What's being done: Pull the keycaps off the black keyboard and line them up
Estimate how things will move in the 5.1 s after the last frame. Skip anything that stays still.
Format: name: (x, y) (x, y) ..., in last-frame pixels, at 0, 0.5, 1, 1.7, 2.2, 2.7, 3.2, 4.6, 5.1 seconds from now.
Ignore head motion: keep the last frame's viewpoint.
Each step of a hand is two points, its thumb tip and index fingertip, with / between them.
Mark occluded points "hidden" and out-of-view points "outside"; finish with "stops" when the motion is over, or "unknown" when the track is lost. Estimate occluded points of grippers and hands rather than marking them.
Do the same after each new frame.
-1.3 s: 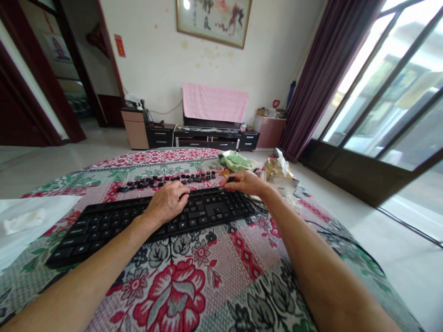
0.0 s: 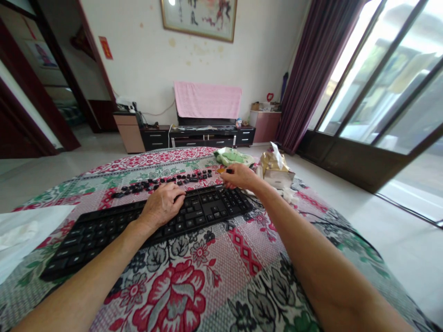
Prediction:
wire keycap puller with black handle: (228, 172) (225, 174) (226, 176) (225, 180) (222, 180) (227, 181) (206, 185) (218, 167) (219, 165)
black keycap: hidden hidden hidden hidden hidden (217, 191) (191, 192) (208, 173) (208, 175)
left hand: (184, 195)/(185, 196) (184, 196)/(186, 197) (183, 195)/(185, 198) (183, 194)/(185, 198) (183, 195)/(185, 198) (183, 195)/(185, 198) (191, 194)/(192, 187) (184, 192)/(186, 181) (182, 194)/(186, 192)
right hand: (219, 175)/(221, 180) (218, 178)/(217, 180) (218, 182)/(219, 184) (219, 182)/(221, 189) (218, 182)/(220, 187) (223, 177)/(224, 185) (209, 177)/(208, 182) (210, 174)/(212, 176) (215, 173)/(220, 173)

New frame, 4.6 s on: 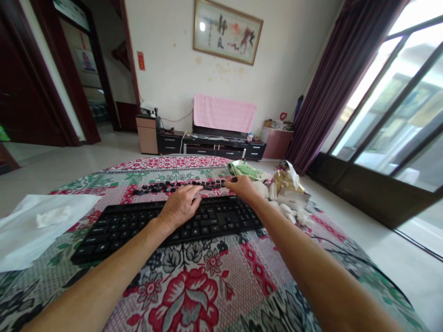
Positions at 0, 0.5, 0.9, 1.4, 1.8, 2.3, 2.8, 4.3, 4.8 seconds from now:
wire keycap puller with black handle: (233, 179) (232, 177) (235, 175) (254, 177) (244, 186) (242, 187) (246, 191) (216, 188) (238, 179)
black keycap: hidden hidden hidden hidden hidden hidden (239, 199) (207, 202) (231, 184)
left hand: (200, 198)/(203, 188) (198, 200)/(201, 199) (198, 201)/(201, 200) (197, 202)/(201, 200) (198, 202)/(201, 201) (198, 201)/(201, 202) (198, 201)/(201, 201) (207, 205)/(215, 193) (202, 201)/(208, 189)
right hand: (226, 184)/(226, 187) (228, 184)/(232, 185) (229, 176)/(234, 181) (245, 176)/(245, 183) (237, 188)/(239, 194) (238, 188)/(241, 197) (244, 185)/(243, 191) (209, 200)/(207, 202) (234, 182)/(236, 186)

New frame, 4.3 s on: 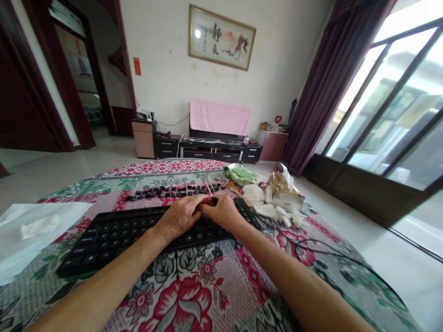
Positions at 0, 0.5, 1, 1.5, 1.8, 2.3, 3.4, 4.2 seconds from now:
wire keycap puller with black handle: (211, 193) (233, 182) (231, 181) (231, 180) (231, 179) (242, 179) (242, 190) (246, 195)
black keycap: (201, 207) (227, 188) stops
left hand: (202, 210)/(210, 198) (197, 205)/(203, 194) (197, 205)/(203, 195) (197, 205)/(204, 196) (197, 205)/(204, 196) (198, 206)/(204, 198) (198, 207)/(203, 203) (199, 207)/(202, 204)
right hand: (203, 205)/(202, 207) (230, 185)/(232, 190) (228, 186)/(230, 186) (230, 186)/(231, 186) (228, 183)/(230, 185) (242, 175)/(240, 183) (237, 196)/(239, 199) (240, 192)/(242, 194)

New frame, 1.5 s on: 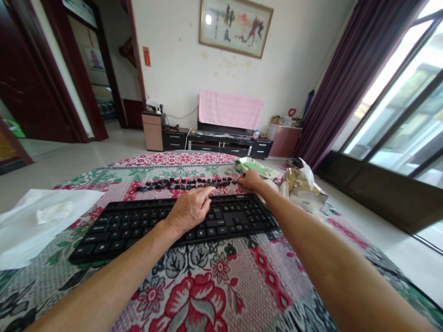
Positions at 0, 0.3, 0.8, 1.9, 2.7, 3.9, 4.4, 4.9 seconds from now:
wire keycap puller with black handle: (243, 174) (243, 173) (257, 173) (257, 186) (260, 191) (250, 178) (228, 188) (228, 185)
black keycap: hidden hidden hidden hidden (252, 201) (241, 185) (213, 195) (215, 194)
left hand: (209, 198)/(216, 189) (209, 198)/(216, 189) (209, 199)/(216, 191) (209, 201)/(215, 197) (210, 201)/(214, 198) (209, 202)/(214, 198) (216, 200)/(220, 192) (212, 199)/(218, 192)
right hand: (241, 180)/(242, 181) (240, 177)/(241, 180) (257, 168)/(254, 178) (251, 191)/(252, 195) (255, 187)/(256, 190) (243, 180)/(245, 184) (221, 183)/(221, 187) (220, 191)/(218, 193)

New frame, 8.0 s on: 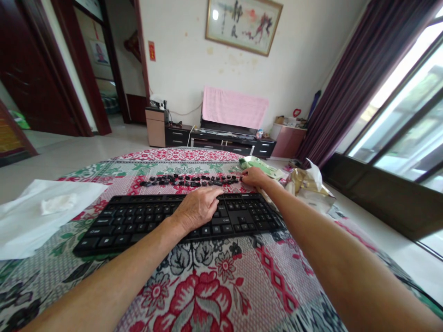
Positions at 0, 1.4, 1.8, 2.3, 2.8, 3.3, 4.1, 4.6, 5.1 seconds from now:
wire keycap puller with black handle: (244, 172) (246, 173) (246, 173) (249, 172) (268, 178) (272, 187) (267, 190) (267, 187) (262, 186)
right hand: (243, 179)/(242, 177) (245, 179)/(243, 179) (246, 179)/(244, 180) (247, 174)/(245, 177) (263, 175)/(262, 180) (270, 190)/(266, 191) (264, 191)/(264, 194) (260, 190)/(269, 199) (259, 189)/(260, 193)

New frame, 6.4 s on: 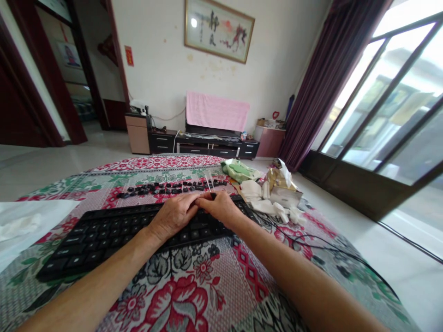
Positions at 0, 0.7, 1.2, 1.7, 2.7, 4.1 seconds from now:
wire keycap puller with black handle: (210, 188) (231, 176) (231, 177) (238, 173) (254, 189) (247, 196)
black keycap: (197, 202) (226, 183) stops
left hand: (198, 204)/(203, 195) (197, 204)/(203, 196) (197, 204)/(204, 197) (197, 206)/(202, 203) (203, 220)/(203, 215) (203, 221)/(203, 215)
right hand: (196, 201)/(196, 205) (230, 182)/(232, 182) (228, 181)/(234, 182) (241, 171)/(239, 174) (251, 187)/(248, 192) (245, 198)/(245, 199)

